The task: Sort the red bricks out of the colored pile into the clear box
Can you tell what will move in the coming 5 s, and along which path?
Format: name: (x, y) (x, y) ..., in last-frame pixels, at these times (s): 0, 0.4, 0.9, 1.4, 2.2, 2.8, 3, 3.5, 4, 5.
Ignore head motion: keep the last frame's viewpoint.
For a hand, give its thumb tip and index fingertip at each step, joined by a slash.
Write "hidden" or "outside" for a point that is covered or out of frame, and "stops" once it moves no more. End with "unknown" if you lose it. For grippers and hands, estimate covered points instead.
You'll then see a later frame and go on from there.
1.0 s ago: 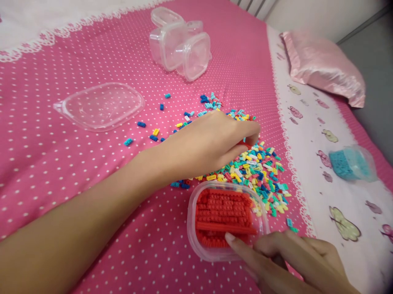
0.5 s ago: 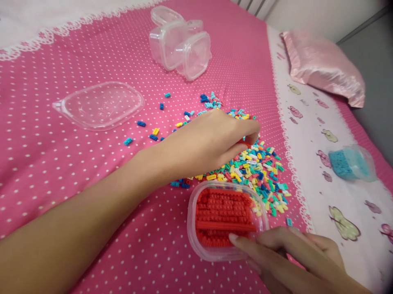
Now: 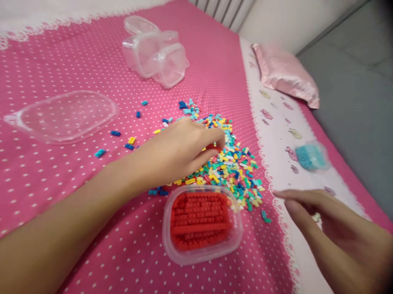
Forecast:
shorter red brick strip: (212, 146) (212, 148) (211, 147) (210, 147) (210, 154) (222, 184) (219, 186) (217, 184) (218, 182) (224, 181)
small red brick: hidden hidden hidden hidden hidden (247, 189) (239, 194) (230, 190) (230, 186) hidden
left hand: (215, 151)/(216, 155) (220, 153)/(217, 155) (218, 152)/(218, 156) (218, 151)/(217, 156) (215, 158)/(216, 160) (225, 191)/(231, 193) (227, 193)/(225, 195) (223, 190)/(222, 192) (228, 188)/(221, 192) (228, 185)/(220, 193)
right hand: (279, 206)/(271, 198) (263, 191)/(254, 183) (270, 185)/(258, 183) (253, 186)/(245, 182) (248, 184)/(244, 185) (251, 193)/(248, 182) (237, 195)/(242, 194) (231, 192)/(253, 176) (233, 187)/(258, 175) (261, 160)/(254, 157)

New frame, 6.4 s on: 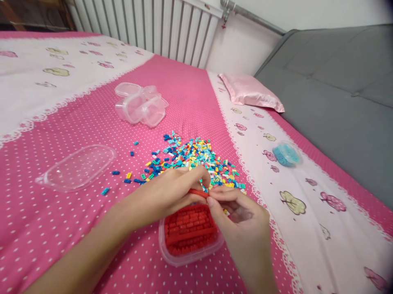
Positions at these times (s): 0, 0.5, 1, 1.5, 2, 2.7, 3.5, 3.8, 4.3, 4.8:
shorter red brick strip: (198, 193) (203, 194) (209, 188) (208, 191) (198, 188) (172, 216) (176, 214) (175, 212) (185, 187) (185, 189)
small red brick: hidden hidden hidden hidden hidden hidden (189, 193) (194, 193) (205, 193) (197, 192)
left hand: (205, 197)/(205, 190) (203, 195)/(205, 193) (208, 189)/(209, 190) (208, 193)/(212, 195) (206, 193)/(210, 192) (177, 226)/(184, 226) (181, 226)/(184, 222) (183, 221)/(185, 221) (192, 194)/(194, 192) (193, 193)/(188, 194)
right hand: (212, 200)/(211, 201) (208, 196)/(212, 198) (216, 197)/(218, 185) (217, 196)/(215, 194) (216, 194)/(220, 185) (182, 197)/(182, 200) (193, 192)/(194, 194) (187, 198)/(188, 197) (197, 199)/(205, 193) (196, 195)/(196, 193)

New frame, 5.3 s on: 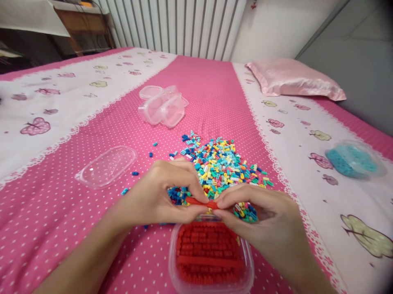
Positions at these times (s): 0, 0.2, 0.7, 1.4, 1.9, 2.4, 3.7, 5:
shorter red brick strip: (201, 203) (202, 204) (204, 202) (202, 198) (173, 163) (149, 142) (200, 195) (201, 192)
left hand: (212, 209)/(206, 210) (211, 213)/(206, 216) (216, 215)/(222, 208) (209, 207)/(212, 205) (185, 168)/(184, 167) (159, 145)/(159, 142) (209, 200)/(209, 200) (208, 196)/(211, 199)
right hand: (213, 208)/(218, 211) (215, 210)/(220, 214) (212, 212)/(222, 209) (214, 209)/(217, 199) (205, 200)/(194, 209) (173, 221)/(174, 226) (209, 210)/(222, 203) (230, 191)/(236, 179)

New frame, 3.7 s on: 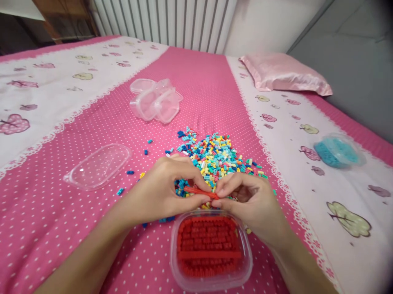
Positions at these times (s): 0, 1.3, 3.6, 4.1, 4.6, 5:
shorter red brick strip: (200, 192) (200, 189) hidden (207, 229) (204, 221) (205, 221)
small red brick: hidden hidden hidden (241, 235) (227, 225) (230, 224)
right hand: (208, 206)/(222, 198) (228, 186)/(234, 174) (236, 215)/(234, 215) (240, 234)/(238, 232) (226, 228)/(231, 227) (224, 229)/(237, 231)

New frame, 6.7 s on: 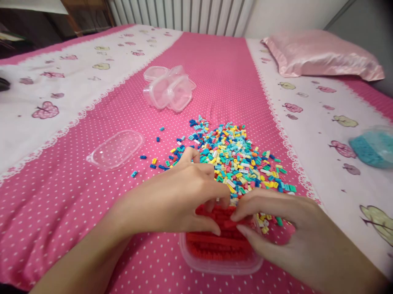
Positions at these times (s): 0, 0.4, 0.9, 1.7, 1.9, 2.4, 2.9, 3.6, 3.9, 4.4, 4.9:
shorter red brick strip: (215, 216) (214, 221) (208, 219) (212, 211) (212, 212) (212, 211) (215, 209) (219, 198) (220, 196) (222, 194) (210, 230)
left hand: (222, 229)/(222, 217) (218, 239)/(216, 227) (207, 217)/(193, 221) (203, 208)/(199, 217) (205, 208)/(201, 218) (211, 215)/(201, 213) (209, 203)/(204, 213) (211, 193)/(214, 203) (211, 193)/(214, 202) (214, 190)/(218, 197) (223, 201)/(218, 193)
right hand: (246, 221)/(234, 226) (239, 224)/(232, 232) (239, 222)/(233, 230) (240, 214)/(240, 224) (240, 213)/(239, 221) (239, 212)/(235, 221) (242, 211)/(243, 223) (244, 206)/(250, 219) (243, 203)/(248, 215) (240, 201)/(245, 211) (238, 223)/(237, 234)

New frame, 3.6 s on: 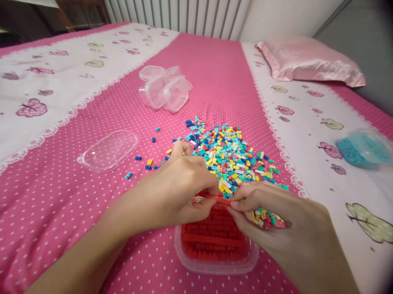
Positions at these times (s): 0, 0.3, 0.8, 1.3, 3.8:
shorter red brick strip: (216, 199) (216, 197) (218, 195) (206, 232) hidden
left hand: (208, 194)/(211, 204) (208, 194)/(211, 203) (210, 191)/(215, 199) (220, 203)/(215, 194) unknown
right hand: (240, 206)/(246, 219) (239, 204)/(244, 216) (237, 201)/(241, 212) (235, 224)/(234, 235) (280, 182)/(278, 186)

